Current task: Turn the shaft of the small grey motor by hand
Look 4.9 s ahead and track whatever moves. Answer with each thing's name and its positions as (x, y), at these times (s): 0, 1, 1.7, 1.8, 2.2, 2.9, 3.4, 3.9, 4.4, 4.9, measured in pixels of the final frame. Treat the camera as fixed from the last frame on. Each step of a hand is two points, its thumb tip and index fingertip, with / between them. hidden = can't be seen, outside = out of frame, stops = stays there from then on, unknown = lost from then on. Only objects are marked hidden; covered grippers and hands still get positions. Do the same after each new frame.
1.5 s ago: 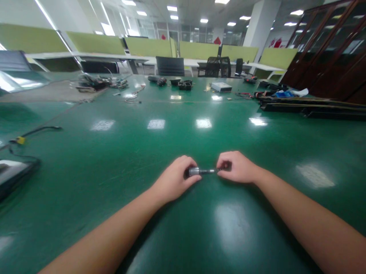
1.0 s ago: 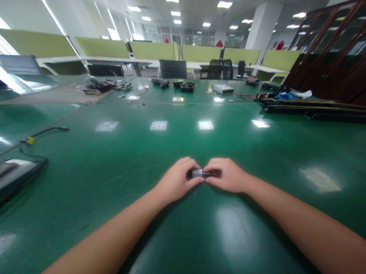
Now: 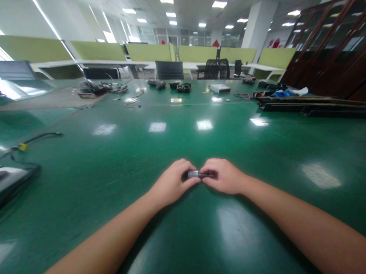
right hand: (204, 180)/(200, 177) (204, 181)/(201, 179) (208, 180)/(208, 180) (210, 179)/(211, 179) (217, 176)/(216, 176) (203, 181)/(199, 178) (202, 182)/(200, 180) (203, 184)/(199, 180) (203, 182)/(199, 180) (205, 182)/(201, 180)

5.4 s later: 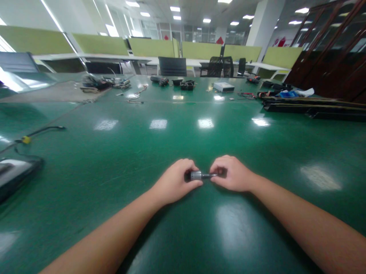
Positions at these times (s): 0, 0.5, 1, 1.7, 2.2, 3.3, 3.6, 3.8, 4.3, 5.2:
right hand: (213, 179)/(213, 177) (218, 177)/(218, 175) (208, 179)/(204, 177) (208, 180)/(206, 178) (210, 180)/(208, 178) (212, 179)/(211, 177) (214, 178)/(213, 177) (215, 177)/(215, 176) (223, 172)/(222, 170) (209, 179)/(204, 176)

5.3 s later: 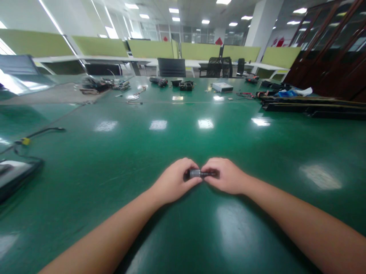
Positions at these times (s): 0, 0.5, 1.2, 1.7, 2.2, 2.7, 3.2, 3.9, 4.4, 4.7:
right hand: (207, 179)/(202, 176) (206, 180)/(203, 177) (208, 179)/(204, 178) (209, 180)/(205, 178) (209, 180)/(208, 178) (212, 179)/(212, 177) (217, 178)/(216, 176) (208, 180)/(209, 177) (205, 181)/(203, 179) (205, 182)/(203, 179)

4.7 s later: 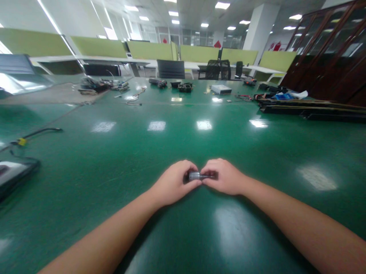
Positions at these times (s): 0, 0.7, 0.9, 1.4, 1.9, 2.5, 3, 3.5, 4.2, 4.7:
right hand: (204, 182)/(202, 179) (204, 182)/(202, 180) (206, 182)/(202, 179) (206, 182)/(204, 180) (208, 181)/(208, 178) (212, 180)/(212, 178) (215, 179)/(215, 178) (218, 178)/(218, 177) (204, 180)/(202, 178) (205, 180)/(201, 178)

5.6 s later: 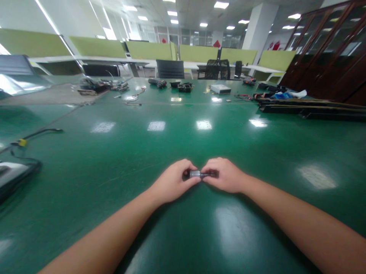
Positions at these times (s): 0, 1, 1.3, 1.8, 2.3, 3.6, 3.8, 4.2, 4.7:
right hand: (204, 180)/(202, 178) (205, 179)/(205, 178) (207, 180)/(207, 177) (209, 179)/(209, 177) (211, 179)/(212, 177) (205, 181)/(202, 178) stops

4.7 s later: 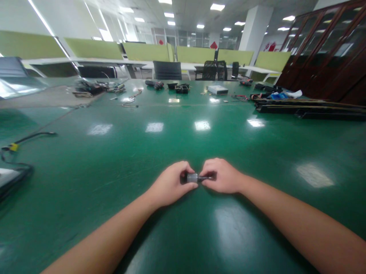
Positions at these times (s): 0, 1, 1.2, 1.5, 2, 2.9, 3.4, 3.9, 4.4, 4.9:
right hand: (204, 182)/(201, 181) (207, 181)/(206, 180) (207, 181)/(207, 180) (209, 181)/(210, 179) (214, 179)/(214, 178) (207, 181)/(200, 175) (205, 181)/(200, 176) (203, 181)/(202, 179) (205, 181)/(203, 179) (207, 181)/(207, 179)

